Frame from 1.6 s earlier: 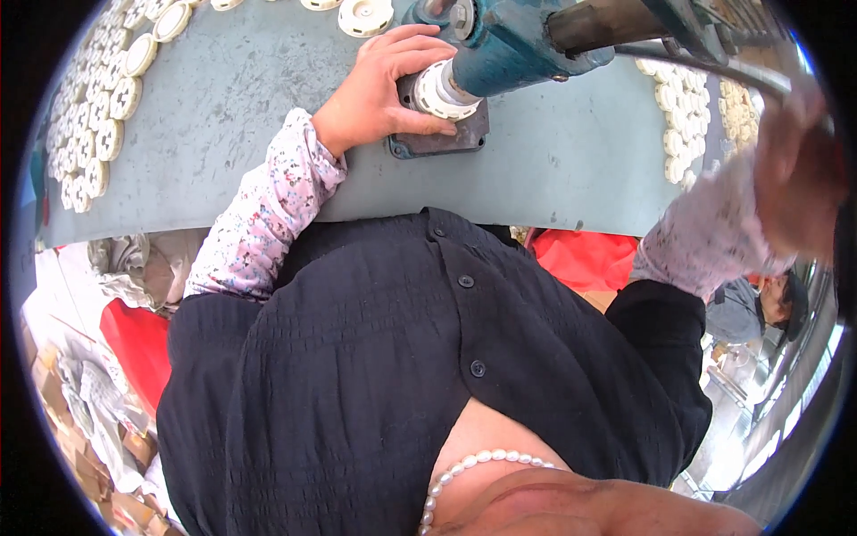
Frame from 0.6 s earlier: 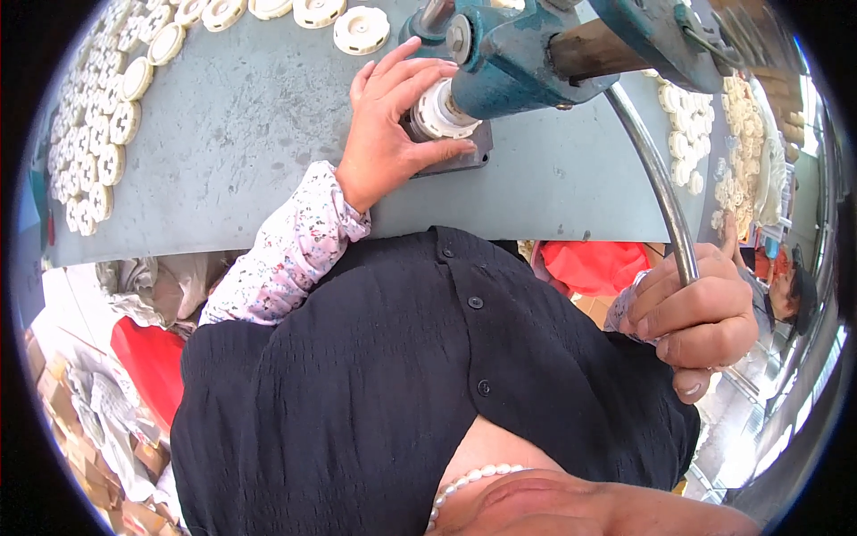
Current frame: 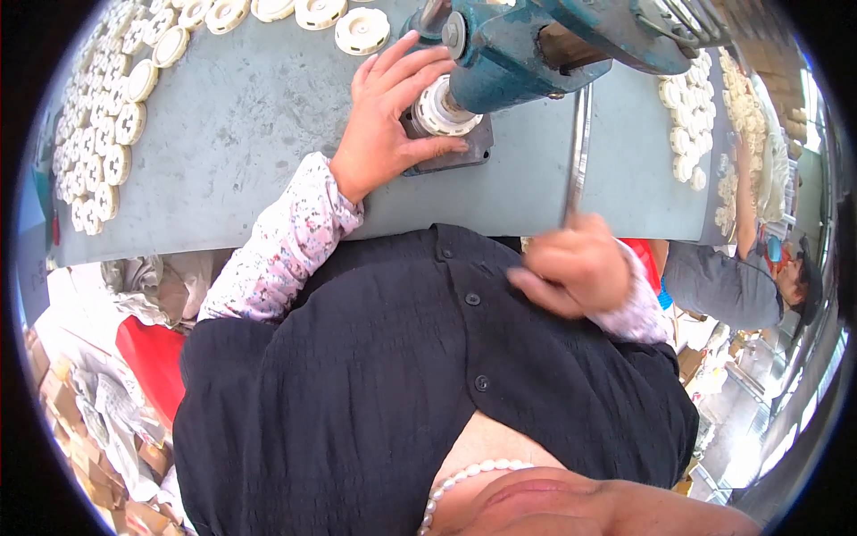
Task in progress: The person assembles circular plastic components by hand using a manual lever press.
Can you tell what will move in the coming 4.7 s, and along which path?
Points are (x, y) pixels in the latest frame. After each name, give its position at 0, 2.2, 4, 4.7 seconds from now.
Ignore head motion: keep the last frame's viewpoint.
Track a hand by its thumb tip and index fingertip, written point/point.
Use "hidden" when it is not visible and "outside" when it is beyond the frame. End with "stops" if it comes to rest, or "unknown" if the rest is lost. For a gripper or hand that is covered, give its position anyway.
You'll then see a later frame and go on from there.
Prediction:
metal press lever with red knob: (580, 161) hidden (694, 98) (810, 117)
round cream plastic component: hidden (569, 90) (450, 106) (423, 123)
left hand: (455, 146)/(450, 68) (463, 140)/(458, 91) (445, 144)/(454, 89) (422, 160)/(417, 101)
right hand: (522, 286)/(556, 280) (562, 91)/(574, 67) (765, 187)/(746, 111) (802, 169)/(788, 99)

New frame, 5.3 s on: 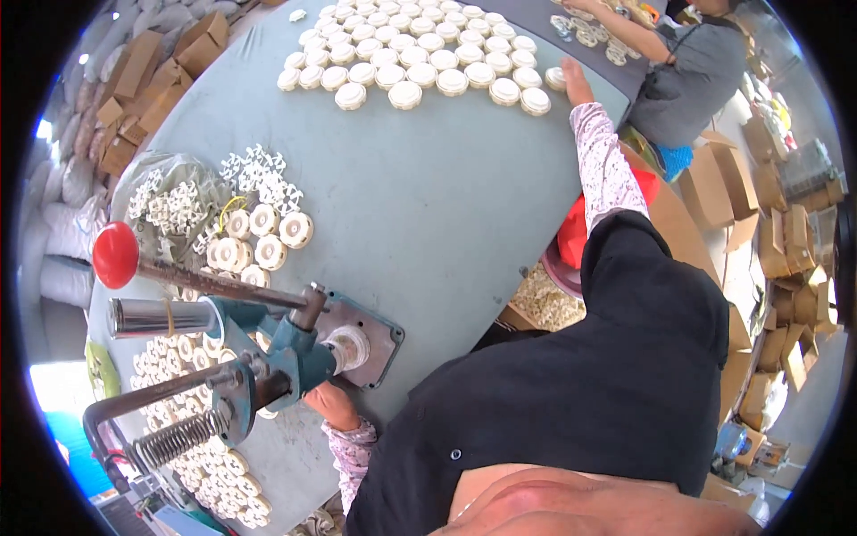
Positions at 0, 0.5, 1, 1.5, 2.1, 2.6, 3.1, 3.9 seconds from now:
metal press lever with red knob: (208, 283) (208, 283) (208, 283) (208, 283) hidden hidden (308, 297) hidden
round cream plastic component: (557, 79) (529, 107) (459, 145) (458, 164) (405, 301) (361, 320) (361, 317) (297, 342)
round cream plastic component: (534, 100) (499, 103) (429, 162) (425, 184) stops
round cream plastic component: (505, 91) (466, 100) (391, 179) (379, 214) stops
round cream plastic component: hidden (476, 78) (394, 146) (380, 176) stops
round cream plastic component: hidden (510, 84) (425, 129) (415, 155) stops
round cream plastic component: (453, 82) (433, 111) (360, 204) (358, 231) hidden hidden hidden hidden
round cream plastic component: (404, 95) (381, 126) (322, 206) hidden hidden hidden hidden hidden
round cream plastic component: hidden (486, 62) (381, 121) (401, 127) stops
left hand: (304, 370)/(300, 351) (326, 364)/(322, 345) (324, 371)/(325, 349) (399, 365)/(332, 336) (406, 359)/(316, 323) (392, 326)/(345, 299) (388, 321)/(339, 296) (320, 337)/(281, 325)
right hand: (560, 58)/(565, 55) (495, 48)/(487, 40) (388, 108)/(371, 95) (465, 161)/(458, 144) (428, 292)/(401, 295) (391, 221)/(377, 187) (356, 325)/(306, 277) (429, 142)/(450, 145)

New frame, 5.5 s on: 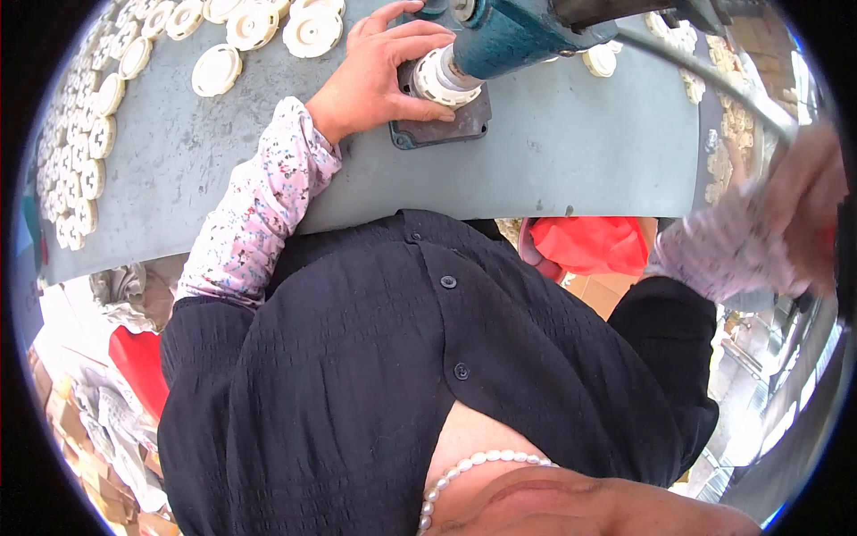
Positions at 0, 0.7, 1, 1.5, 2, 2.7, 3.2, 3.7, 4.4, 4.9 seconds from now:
metal press lever with red knob: (716, 80) (655, 138) (633, 137) (560, 124) (712, 137) hidden hidden (725, 26) (609, 128) (567, 118)
round cream plastic component: (446, 78) (443, 78) (438, 84) (426, 84) (416, 83) hidden hidden hidden hidden hidden
round cream plastic component: (546, 48) (546, 48) (546, 48) (546, 48) (546, 48) (525, 90) (438, 72) stops
left hand: (436, 107)/(449, 44) (457, 116)/(461, 51) (451, 113)/(447, 49) (444, 123)/(433, 33) (437, 105)/(442, 49) (453, 129)/(430, 22) (452, 106)/(446, 37) (438, 107)/(451, 41) (432, 101)/(449, 38) (431, 108)/(443, 39)
right hand: (799, 327)/(771, 253) (666, 314)/(655, 292) (615, 308)/(622, 290) (494, 226)/(527, 230) (741, 305)/(716, 275) (534, 109)/(544, 84) (626, 94)/(643, 71) (817, 211)/(799, 186) (556, 272)/(600, 267) (500, 216)/(532, 224)

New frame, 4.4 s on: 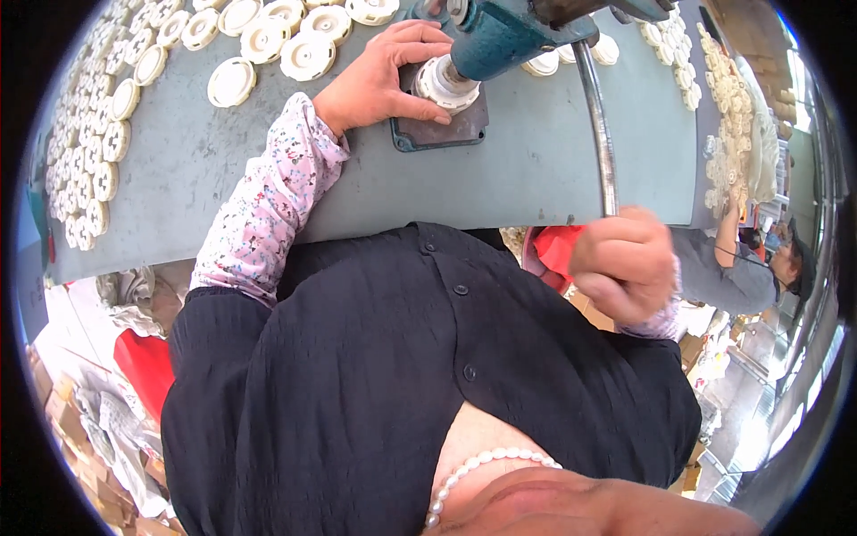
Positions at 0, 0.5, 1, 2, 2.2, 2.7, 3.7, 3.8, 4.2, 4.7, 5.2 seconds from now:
metal press lever with red knob: (601, 137) (566, 131) (595, 69) outside outside outside (594, 120) (589, 118) (573, 130) (718, 8) hidden
round cream plastic component: (446, 84) (448, 85) (415, 72) (279, 57) stops
round cream plastic component: (541, 62) (541, 62) (541, 62) (450, 93) (447, 79) (447, 78) (449, 76) (448, 75) (445, 79) (416, 73) (237, 34)
left hand: (439, 115)/(455, 56) (438, 122)/(449, 56) (426, 106)/(429, 47) (472, 142)/(454, 44) (468, 118)/(459, 51) (444, 120)/(462, 53) (438, 114)/(454, 55) (446, 114)/(460, 54) (462, 126)/(457, 48) (441, 107)/(449, 46) (466, 120)/(428, 20)
right hand: (556, 276)/(599, 270) (504, 225)/(534, 232) (806, 245)/(819, 152) (483, 124)/(468, 101) (598, 76)/(615, 63) unknown

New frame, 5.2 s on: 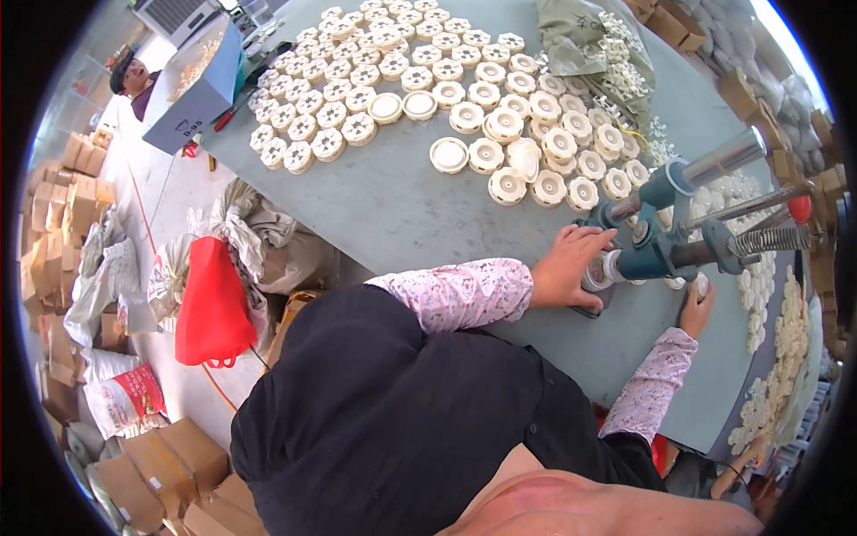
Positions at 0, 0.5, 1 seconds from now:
round cream plastic component: (700, 285) (654, 324) (579, 299)
left hand: (597, 311)/(612, 232) (575, 325)/(601, 258) (582, 339)/(607, 275)
right hand: (697, 284)/(705, 281) (664, 317)/(666, 315) (581, 326)/(582, 317)

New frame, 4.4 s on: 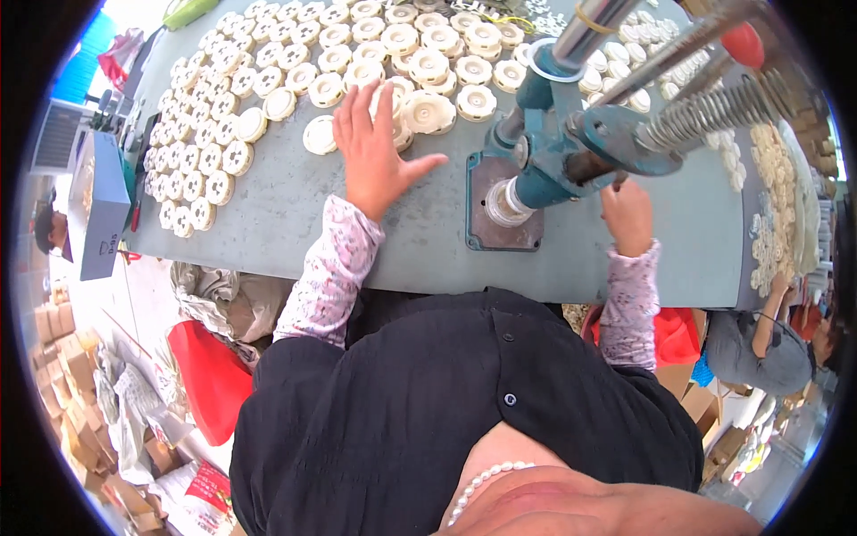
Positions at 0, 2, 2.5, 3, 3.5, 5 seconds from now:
metal press lever with red knob: (669, 56) (687, 183) (651, 248) (609, 251) (660, 222) (642, 27)
round cream plastic component: hidden (510, 198) (507, 196) (503, 199) (511, 197) (397, 157)
left hand: (445, 158)/(399, 89) (490, 225)/(520, 174) (521, 224)/(514, 161) (513, 231)/(514, 169) (519, 227)/(520, 173) (520, 222)/(499, 136)
right hand: (601, 180)/(606, 178) (725, 338)/(721, 290) (609, 405)/(644, 370) (558, 379)/(587, 361) (666, 333)/(680, 300) (623, 157)/(636, 142)

